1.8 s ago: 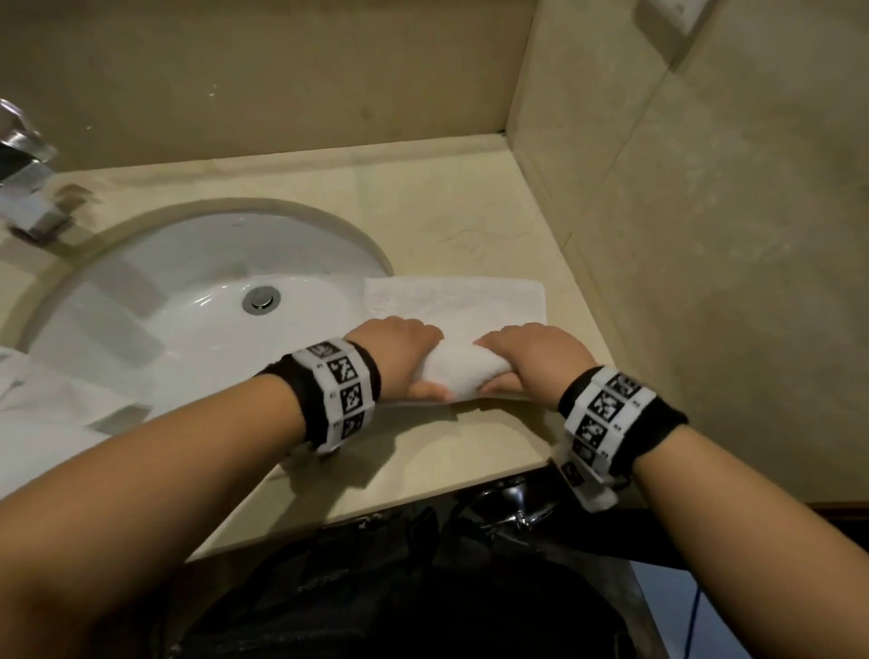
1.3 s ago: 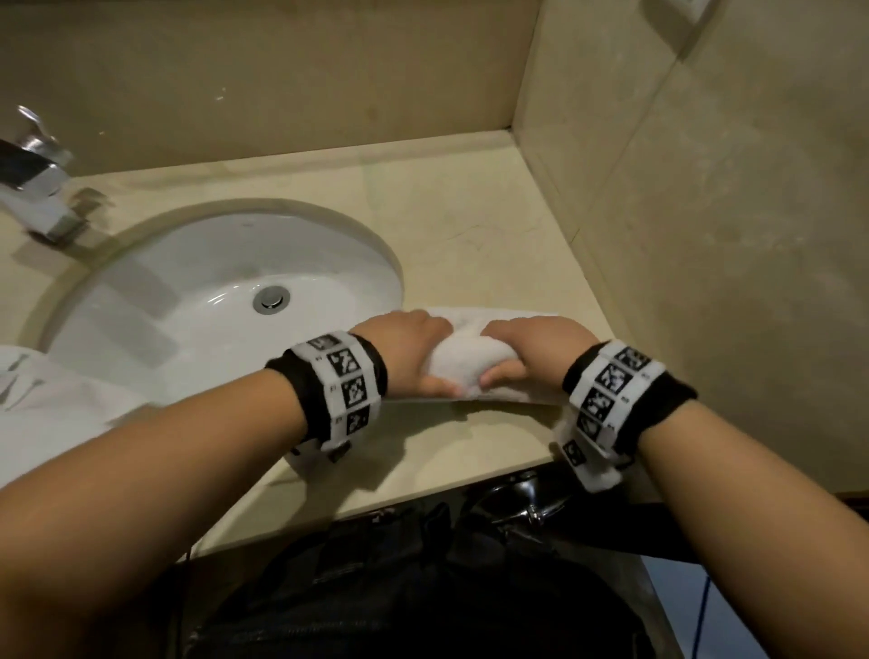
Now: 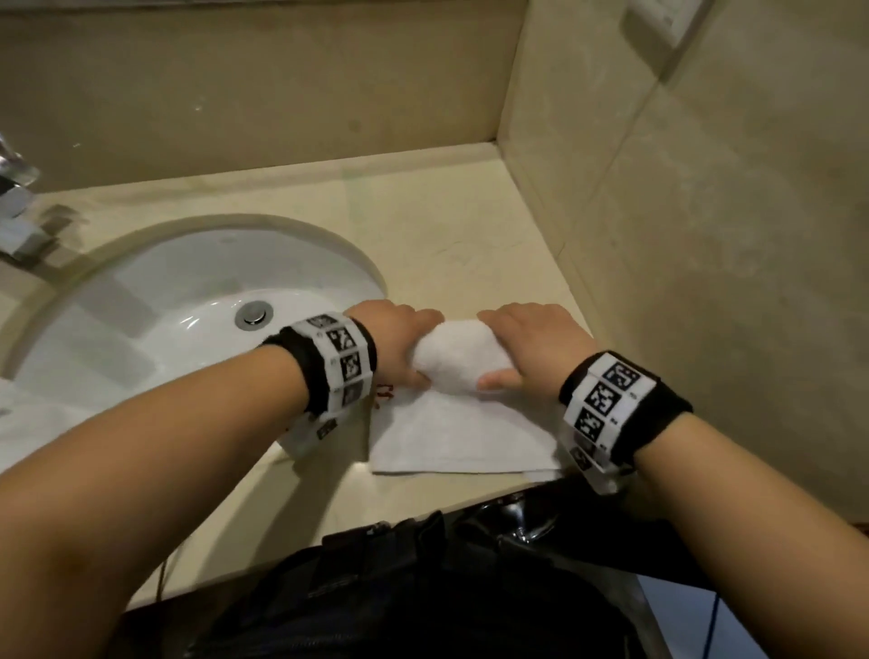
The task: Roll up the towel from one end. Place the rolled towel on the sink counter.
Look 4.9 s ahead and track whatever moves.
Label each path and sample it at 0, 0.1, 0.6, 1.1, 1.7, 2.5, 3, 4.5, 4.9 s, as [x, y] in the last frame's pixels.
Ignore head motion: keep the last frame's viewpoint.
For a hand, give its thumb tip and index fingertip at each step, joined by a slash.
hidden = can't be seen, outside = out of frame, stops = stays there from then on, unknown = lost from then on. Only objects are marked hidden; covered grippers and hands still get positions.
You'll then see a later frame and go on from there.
first white hand towel: [462, 387] [462, 393] [447, 364] [438, 333] [435, 346] outside outside hidden outside
second white towel with red flower logo: [9, 453] [9, 453] [9, 453] [9, 453] [9, 453] [9, 453] [9, 453] outside [124, 194]
left hand: [431, 385]/[442, 329] [436, 387]/[439, 345] [400, 370]/[414, 311] [372, 365]/[397, 284] [368, 378]/[369, 320] outside outside outside [71, 426]/[114, 348]
right hand: [476, 384]/[480, 320] [486, 403]/[480, 319] [482, 384]/[482, 301] [480, 357]/[473, 305] [480, 380]/[472, 324] outside outside outside outside

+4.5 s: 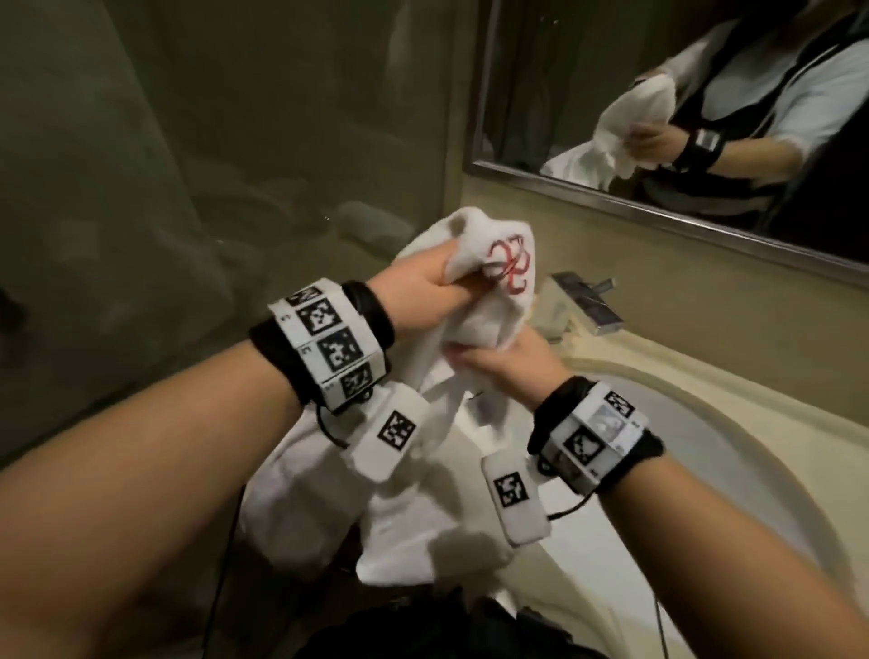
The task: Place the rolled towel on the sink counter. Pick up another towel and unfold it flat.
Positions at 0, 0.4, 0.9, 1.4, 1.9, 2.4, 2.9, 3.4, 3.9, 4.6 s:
second white towel with red flower logo: [434, 394] [824, 412] outside outside outside outside [828, 587] [767, 637] [781, 631] [807, 569]
left hand: [482, 287]/[502, 265] outside outside outside outside [848, 380]/[849, 372] [767, 305]/[777, 322] [725, 391]/[689, 378] [692, 398]/[684, 400] outside
right hand: [443, 355]/[445, 323] outside outside outside unknown

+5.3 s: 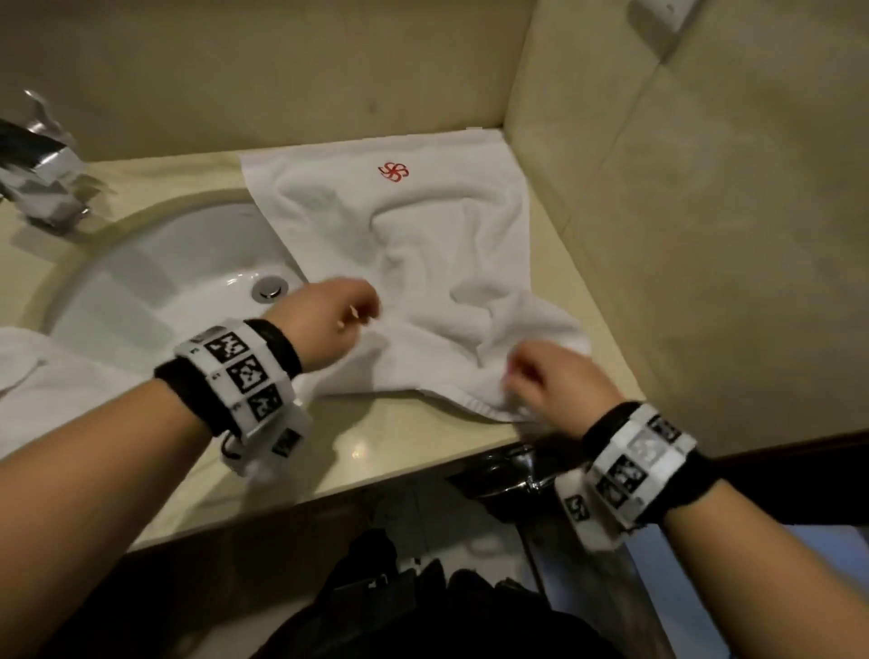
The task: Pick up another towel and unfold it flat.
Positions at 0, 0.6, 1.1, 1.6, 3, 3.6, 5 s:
second white towel with red flower logo: [414, 272] [428, 255] [458, 286] [432, 342] [400, 294] [405, 319] [400, 326]
left hand: [350, 319]/[375, 314] [449, 357]/[449, 343] [364, 307]/[346, 294] [345, 454]/[331, 454] [262, 236]/[262, 242] [310, 321]/[305, 316] [316, 429]/[315, 420]
right hand: [506, 376]/[509, 364] [541, 331]/[535, 332] [639, 233]/[654, 291] [559, 397]/[571, 416] [516, 213]/[517, 210] [543, 301]/[547, 298] [325, 476]/[328, 484]

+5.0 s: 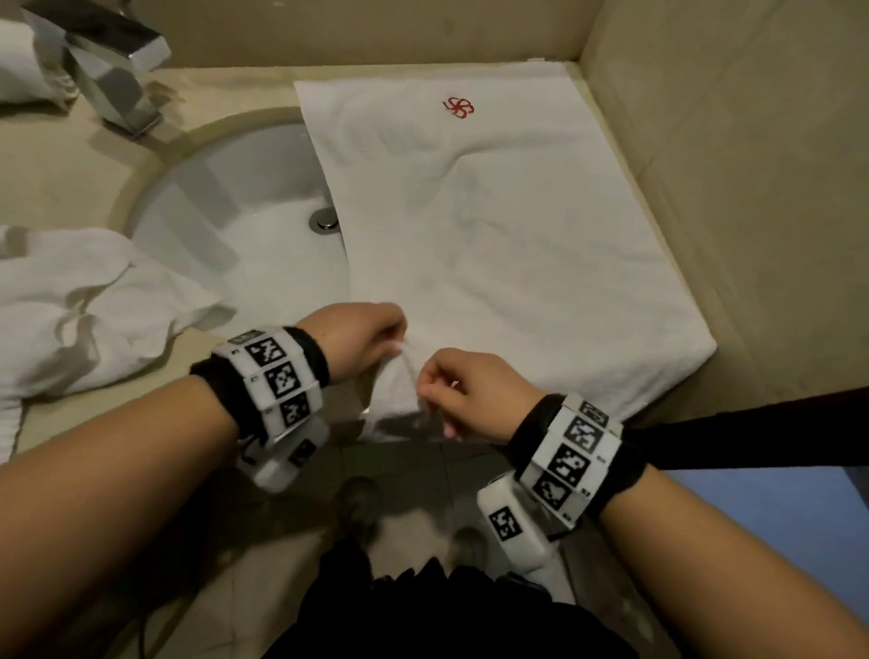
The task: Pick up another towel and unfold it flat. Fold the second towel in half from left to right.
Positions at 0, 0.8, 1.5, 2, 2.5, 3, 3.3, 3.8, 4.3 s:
second white towel with red flower logo: [496, 245] [480, 220] [474, 217] [472, 224] [489, 228] [558, 240] [536, 214] [501, 186] [533, 172]
left hand: [401, 343]/[397, 336] [419, 303]/[416, 295] [442, 316]/[446, 294] [418, 283]/[424, 272] [411, 256]/[420, 257] [599, 180]/[604, 185] [543, 201]/[553, 198] [371, 109]/[389, 115] outside
right hand: [416, 384]/[420, 391] [581, 378]/[574, 365] [517, 368]/[515, 372] [601, 404]/[599, 409] [626, 434]/[608, 435] [809, 416]/[798, 405] [676, 288]/[672, 283] [533, 176]/[519, 176] [591, 83]/[588, 109]

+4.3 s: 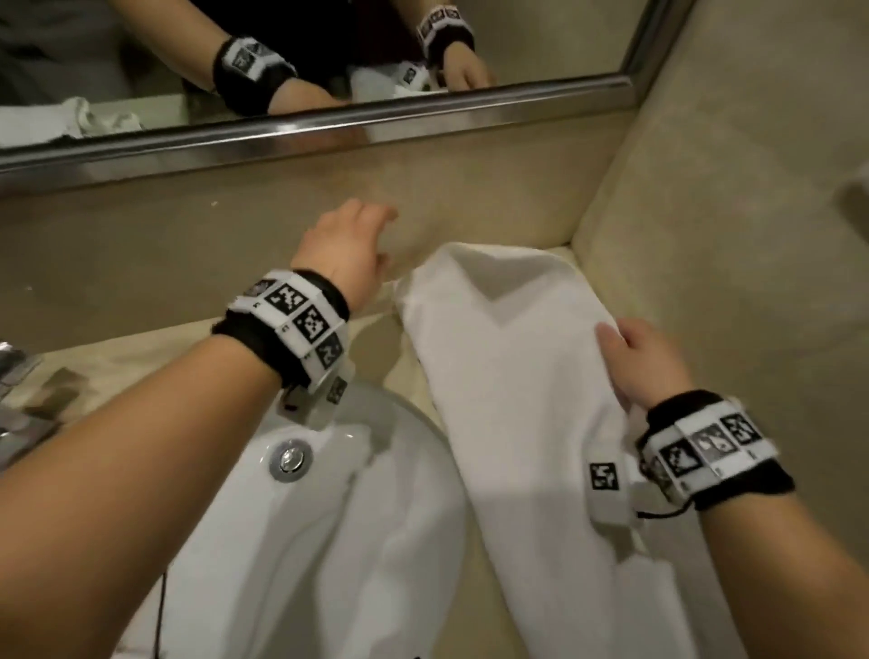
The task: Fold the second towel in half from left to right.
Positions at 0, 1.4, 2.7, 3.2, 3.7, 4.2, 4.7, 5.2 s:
second white towel with red flower logo: [536, 442] [540, 429] [561, 484] [574, 517] [558, 575] [573, 596] [598, 626] [596, 652]
left hand: [386, 254]/[392, 217] [442, 311]/[429, 329] [484, 427]/[473, 431] [516, 516]/[507, 522] [480, 553]/[468, 567] outside outside outside
right hand: [597, 325]/[596, 345] [599, 311]/[587, 303] [657, 465]/[641, 440] [693, 453]/[664, 467] [631, 515]/[629, 516] [669, 606]/[662, 589] outside outside

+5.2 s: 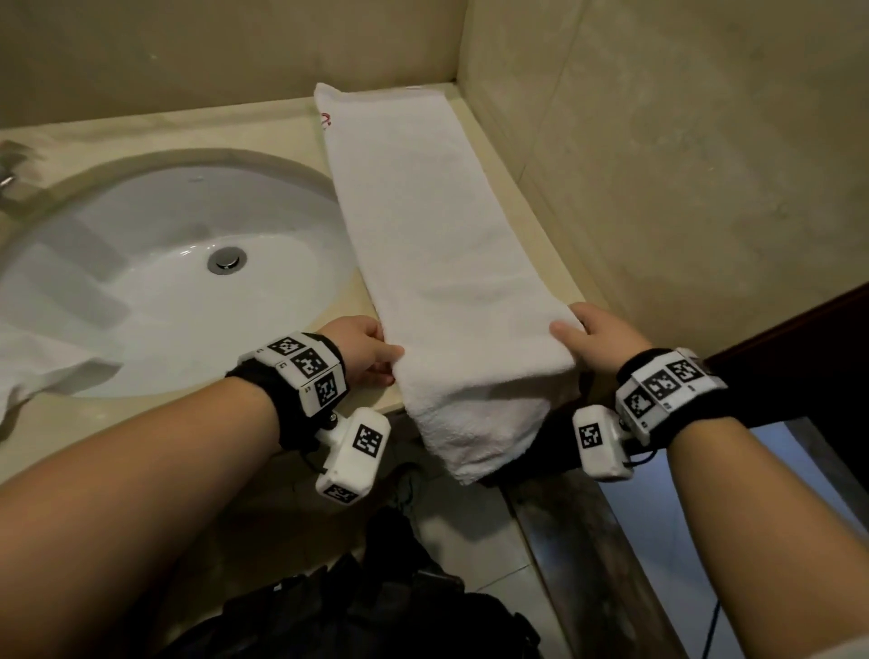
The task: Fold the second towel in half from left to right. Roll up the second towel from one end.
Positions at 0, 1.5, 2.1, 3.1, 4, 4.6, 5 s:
second white towel with red flower logo: [434, 272] [435, 263] [429, 243] [432, 225] [399, 172] [406, 178] [408, 177]
left hand: [400, 353]/[385, 347] [375, 238]/[370, 248] [334, 151]/[333, 152] [333, 146]/[340, 148] [316, 90]/[308, 73] [315, 78]/[306, 83] [312, 108]/[298, 95]
right hand: [549, 325]/[549, 322] [505, 232]/[526, 238] [490, 177]/[491, 180] [448, 135]/[448, 127] [415, 85]/[415, 66] [423, 68]/[428, 70] [437, 61]/[444, 64]

